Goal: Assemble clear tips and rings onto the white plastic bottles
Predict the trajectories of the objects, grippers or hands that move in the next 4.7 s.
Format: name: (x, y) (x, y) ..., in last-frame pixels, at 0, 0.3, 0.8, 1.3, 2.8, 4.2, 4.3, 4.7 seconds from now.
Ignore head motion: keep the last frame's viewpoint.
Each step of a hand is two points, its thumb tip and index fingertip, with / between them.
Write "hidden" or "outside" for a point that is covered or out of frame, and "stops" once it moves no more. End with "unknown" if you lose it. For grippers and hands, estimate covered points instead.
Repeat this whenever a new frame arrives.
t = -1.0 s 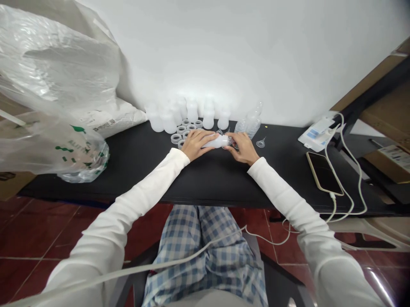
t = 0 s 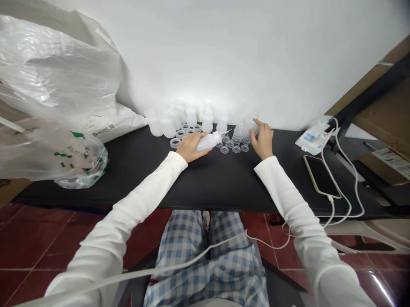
white plastic bottle with clear tip: (208, 142) (209, 142) (209, 143) (215, 150) (251, 130) (264, 128) stops
clear plastic cap: hidden (265, 124) (230, 141) (235, 143) (281, 121) (274, 115) stops
white plastic ring: hidden hidden hidden (182, 149) (182, 149) (221, 143) (220, 142) (222, 144)
clear pointed tip: (259, 147) (259, 147) (259, 147) (259, 147) hidden (265, 143) (267, 140) (228, 142)
left hand: (210, 149)/(208, 134) (210, 149)/(210, 135) (209, 150)/(213, 137) (219, 153)/(219, 144) (212, 146)/(211, 137) (219, 132)/(219, 140) stops
right hand: (251, 130)/(253, 119) (258, 127)/(266, 111) (226, 147)/(227, 138) (226, 140)/(225, 140) (254, 127)/(265, 115) (261, 146)/(263, 142) (264, 140)/(264, 138) (226, 146)/(227, 140)

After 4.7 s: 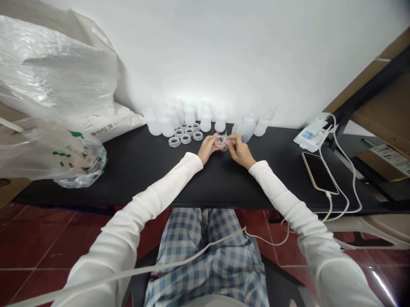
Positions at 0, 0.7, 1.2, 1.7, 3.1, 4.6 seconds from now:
clear pointed tip: (226, 140) (223, 137) (219, 137) stops
left hand: (219, 131)/(218, 139) (218, 131)/(210, 133) (219, 140)/(213, 137) (221, 140)/(214, 139) stops
right hand: (224, 144)/(225, 139) (218, 137)/(224, 130) (217, 142)/(220, 136) (215, 140)/(220, 140) stops

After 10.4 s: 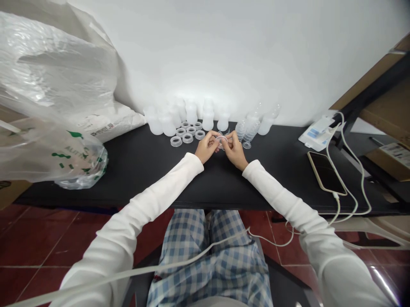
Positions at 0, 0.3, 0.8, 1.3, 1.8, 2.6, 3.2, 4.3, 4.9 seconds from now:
clear pointed tip: (222, 139) (222, 140) (222, 140) (219, 140) (224, 140) (224, 138) (221, 142) (224, 147) (225, 147)
white plastic bottle: (154, 123) (154, 123) (154, 123) (154, 123) (152, 120) (200, 138) (203, 143) (207, 146) (207, 146)
left hand: (223, 139)/(220, 138) (224, 141)/(221, 140) (224, 141)/(220, 140) (219, 139)/(217, 138) (163, 120)/(141, 109) (198, 144)/(199, 130) (205, 150)/(208, 134) (207, 151)/(212, 138) (208, 152)/(214, 138)
right hand: (221, 138)/(225, 141) (219, 139)/(227, 143) (218, 140)/(227, 143) (218, 142)/(220, 138) (220, 140)/(223, 138) (222, 142)/(221, 134) (221, 144)/(218, 141) (220, 145)/(223, 149) (216, 152)/(220, 145)

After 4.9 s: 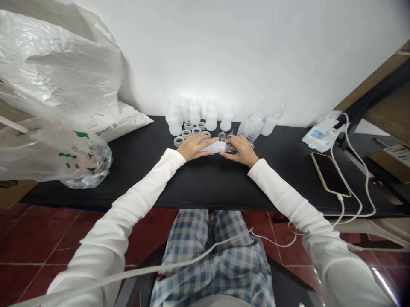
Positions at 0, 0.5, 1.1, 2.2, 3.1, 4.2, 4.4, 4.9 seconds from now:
white plastic ring: (222, 147) (218, 142) (219, 143) (223, 148) (228, 144) (291, 123) stops
white plastic bottle: (211, 147) (206, 144) (206, 145) (211, 149) (216, 145) (283, 130) stops
clear plastic cap: (256, 120) (255, 123) (270, 122) (232, 147) hidden (297, 116) stops
white plastic ring: (179, 141) (179, 141) (179, 141) (179, 141) (179, 141) (178, 137) (179, 136) (206, 136)
left hand: (211, 152)/(217, 139) (209, 151)/(211, 135) (210, 151)/(210, 135) (214, 155)/(218, 139) (216, 152)/(220, 138) (190, 144)/(186, 134) (191, 141)/(188, 131) (204, 132)/(204, 132)
right hand: (219, 153)/(223, 145) (248, 127)/(247, 120) (263, 120)/(270, 110) (223, 147)/(225, 143) unknown

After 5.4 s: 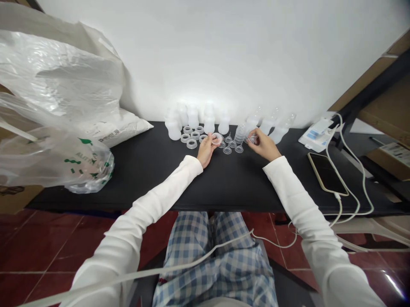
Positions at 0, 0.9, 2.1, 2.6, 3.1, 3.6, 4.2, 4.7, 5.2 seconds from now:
clear pointed tip: (252, 139) (225, 139) (221, 139) stops
left hand: (211, 130)/(216, 137) (225, 141)/(224, 136) (224, 141)/(217, 139) (224, 141)/(217, 142) (224, 143)/(215, 142) (225, 144)/(219, 144) (225, 147)/(220, 140) (223, 143)/(218, 140) (222, 143)/(217, 140)
right hand: (246, 143)/(247, 138) (223, 139)/(229, 134) (218, 141)/(219, 138) (219, 141)/(220, 142) (219, 142)/(220, 142) (219, 144)/(221, 144) (221, 142)/(225, 144) (218, 144)/(222, 143) (218, 144)/(222, 143)

